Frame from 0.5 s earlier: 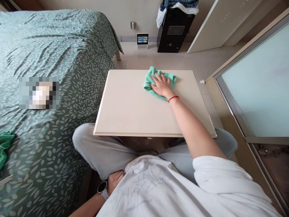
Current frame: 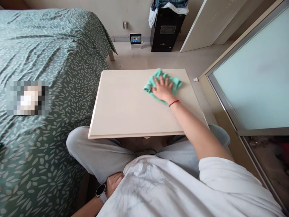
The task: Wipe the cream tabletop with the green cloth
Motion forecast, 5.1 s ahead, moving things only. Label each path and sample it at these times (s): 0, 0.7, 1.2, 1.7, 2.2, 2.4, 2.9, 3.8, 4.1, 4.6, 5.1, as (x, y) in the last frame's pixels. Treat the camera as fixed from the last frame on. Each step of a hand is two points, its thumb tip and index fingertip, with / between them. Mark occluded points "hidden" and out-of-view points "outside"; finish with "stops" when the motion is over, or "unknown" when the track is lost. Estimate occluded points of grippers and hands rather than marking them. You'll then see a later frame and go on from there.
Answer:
mint green cloth: (163, 87) (124, 78) (181, 78) (126, 89) (142, 88) (179, 88) (130, 100) (187, 97) (160, 97) (114, 112) (188, 104)
right hand: (152, 88)/(153, 78) (116, 81)/(115, 72) (174, 73)/(180, 68) (117, 93)/(117, 82) (135, 91)/(132, 81) (168, 87)/(168, 78) (121, 105)/(120, 92) (179, 93)/(180, 84) (149, 97)/(154, 87) (110, 120)/(101, 110) (178, 101)/(178, 92)

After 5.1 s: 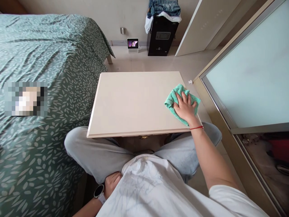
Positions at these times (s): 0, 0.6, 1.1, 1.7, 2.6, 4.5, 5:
mint green cloth: (182, 104) (101, 120) (178, 105) (110, 123) (187, 116) (98, 126) (141, 79)
right hand: (173, 102)/(173, 93) (94, 127)/(86, 119) (168, 104)/(167, 95) (102, 131)/(98, 116) (177, 114)/(179, 104) (96, 131)/(81, 135) (135, 80)/(134, 74)

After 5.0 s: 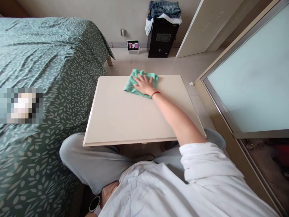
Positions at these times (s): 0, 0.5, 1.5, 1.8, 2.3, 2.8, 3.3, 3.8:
mint green cloth: (141, 83) (167, 93) (152, 95) (184, 102) (111, 114) (133, 109) (188, 117) (100, 126)
right hand: (134, 84)/(134, 77) (157, 92)/(159, 84) (147, 100)/(140, 91) (179, 101)/(177, 92) (104, 122)/(96, 111) (124, 116)/(120, 106) (178, 114)/(180, 105) (88, 136)/(85, 123)

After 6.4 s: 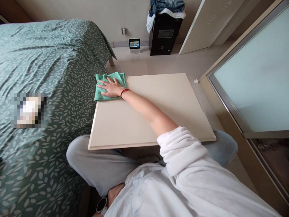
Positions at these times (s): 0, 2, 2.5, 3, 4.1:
mint green cloth: (110, 86) (135, 93) (101, 121) (177, 91) (102, 128)
right hand: (102, 93)/(97, 86) (126, 96)/(127, 85) (98, 128)/(85, 125) (168, 91)/(168, 83) (96, 138)/(86, 134)

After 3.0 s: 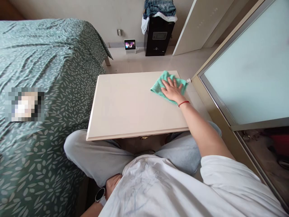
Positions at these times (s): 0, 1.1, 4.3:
mint green cloth: (169, 87) (99, 122) (186, 105)
right hand: (161, 88)/(161, 81) (94, 132)/(83, 129) (181, 101)/(183, 94)

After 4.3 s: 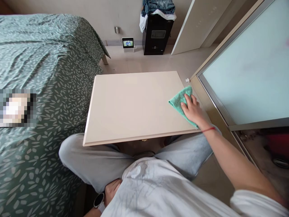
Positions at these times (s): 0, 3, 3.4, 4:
mint green cloth: (186, 106) (96, 127) (140, 106) (189, 115)
right hand: (182, 103)/(183, 95) (84, 145)/(76, 134) (131, 116)/(125, 104) (181, 116)/(184, 106)

